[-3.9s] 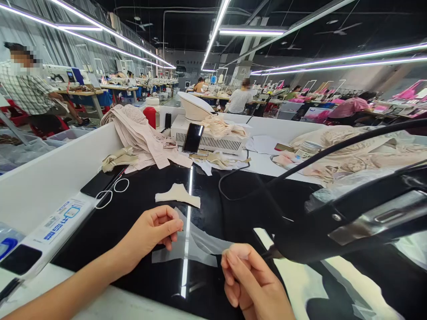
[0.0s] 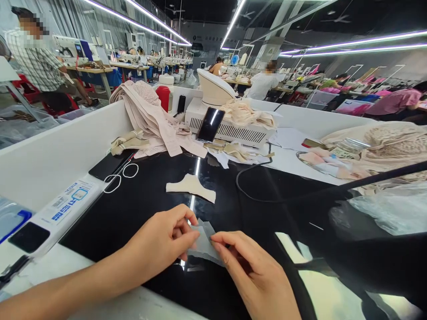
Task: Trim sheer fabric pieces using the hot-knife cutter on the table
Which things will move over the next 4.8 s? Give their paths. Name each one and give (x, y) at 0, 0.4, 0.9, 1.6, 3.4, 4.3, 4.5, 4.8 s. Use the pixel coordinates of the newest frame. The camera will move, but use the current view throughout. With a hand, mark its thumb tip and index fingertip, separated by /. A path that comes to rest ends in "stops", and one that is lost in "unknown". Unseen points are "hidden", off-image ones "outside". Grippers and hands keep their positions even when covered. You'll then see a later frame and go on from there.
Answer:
sheer fabric piece: (205, 244) (198, 240) (198, 238) (199, 239) (221, 270) stops
black hot-knife cutter: (387, 265) (387, 265) (387, 265) (387, 265) hidden (340, 226) (341, 226) (344, 221)
left hand: (196, 233)/(194, 233) (186, 234)/(183, 243) (184, 237)/(182, 251) (183, 236)/(180, 250) (213, 288)/(205, 272) (214, 284)/(209, 271) stops
right hand: (218, 241)/(210, 244) (215, 245)/(203, 237) (213, 248)/(201, 240) (212, 247)/(200, 242) unknown

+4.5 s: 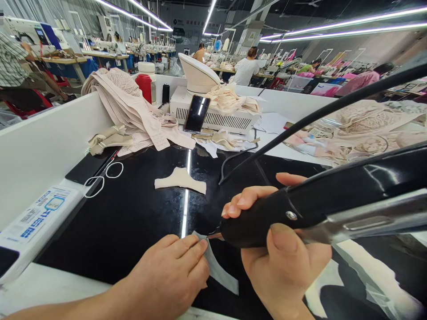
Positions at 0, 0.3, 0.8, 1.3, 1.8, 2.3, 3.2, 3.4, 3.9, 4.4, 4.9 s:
black hot-knife cutter: (327, 204) (328, 198) (322, 196) (315, 188) (374, 222) (423, 270) outside (421, 273) (417, 267) (423, 269) (340, 222)
left hand: (210, 275)/(205, 262) (211, 275)/(204, 262) (210, 276)/(205, 261) (211, 277)/(204, 262) (208, 272)/(209, 257) (212, 284)/(214, 262) (218, 310)/(229, 278) (221, 311)/(231, 279) (219, 310)/(231, 277) (218, 303)/(232, 277) (167, 261)/(175, 246)
right hand: (273, 219)/(281, 179) (270, 206)/(278, 179) (265, 206)/(271, 176) (255, 201)/(261, 173) (311, 229)/(317, 195) unknown

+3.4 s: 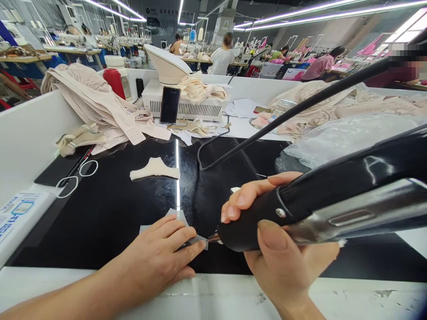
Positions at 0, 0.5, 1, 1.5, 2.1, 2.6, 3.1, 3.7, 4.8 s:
black hot-knife cutter: (320, 203) (318, 199) (320, 200) (259, 181) hidden hidden (194, 180) (241, 161) (229, 179)
left hand: (197, 271)/(205, 244) (196, 271)/(205, 243) (194, 264)/(205, 242) (149, 241)/(156, 227) (147, 242)/(161, 233) (144, 239)/(159, 232) (133, 235)/(154, 238) (163, 246)/(178, 219) (169, 262)/(181, 220)
right hand: (261, 217)/(278, 182) (259, 211)/(275, 183) (265, 216)/(278, 184) (206, 197)/(226, 165) unknown

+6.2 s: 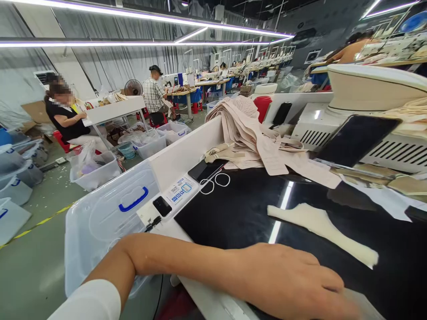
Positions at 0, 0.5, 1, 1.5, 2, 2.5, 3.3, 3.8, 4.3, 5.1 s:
sheer fabric piece: (360, 305) outside outside outside outside outside outside outside outside outside

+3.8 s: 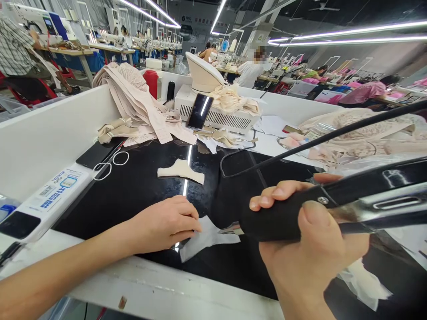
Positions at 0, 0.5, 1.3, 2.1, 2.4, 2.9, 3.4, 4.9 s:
sheer fabric piece: (206, 235) (209, 239) (211, 243) (211, 243) (211, 243) (214, 248) (223, 251) (211, 252)
sheer fabric piece: (206, 236) (208, 241) hidden hidden hidden (208, 246) hidden (203, 243)
black hot-knife cutter: (344, 203) (341, 218) (343, 234) (337, 240) (328, 260) (402, 242) (405, 238) (382, 186)
left hand: (196, 233)/(200, 236) (198, 254)/(213, 240) (191, 266)/(219, 245) (188, 273)/(217, 244) (188, 273)/(219, 246) (198, 285)/(218, 248) (206, 285)/(226, 252) (202, 231)/(203, 234)
right hand: (288, 190)/(315, 177) (291, 211)/(309, 187) (297, 225)/(313, 198) (285, 239)/(297, 206) (278, 264)/(286, 217) (350, 229)/(369, 208) (318, 224)/(347, 207) (239, 244)/(236, 229)

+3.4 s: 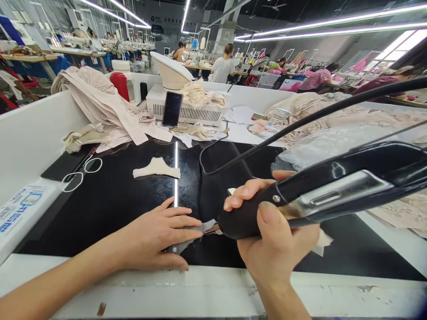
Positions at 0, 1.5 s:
sheer fabric piece: (192, 235) (183, 238)
black hot-knife cutter: (317, 191) (303, 153)
left hand: (189, 271)/(205, 237) (183, 222)/(184, 224)
right hand: (254, 193)/(277, 175) (209, 225)/(206, 213)

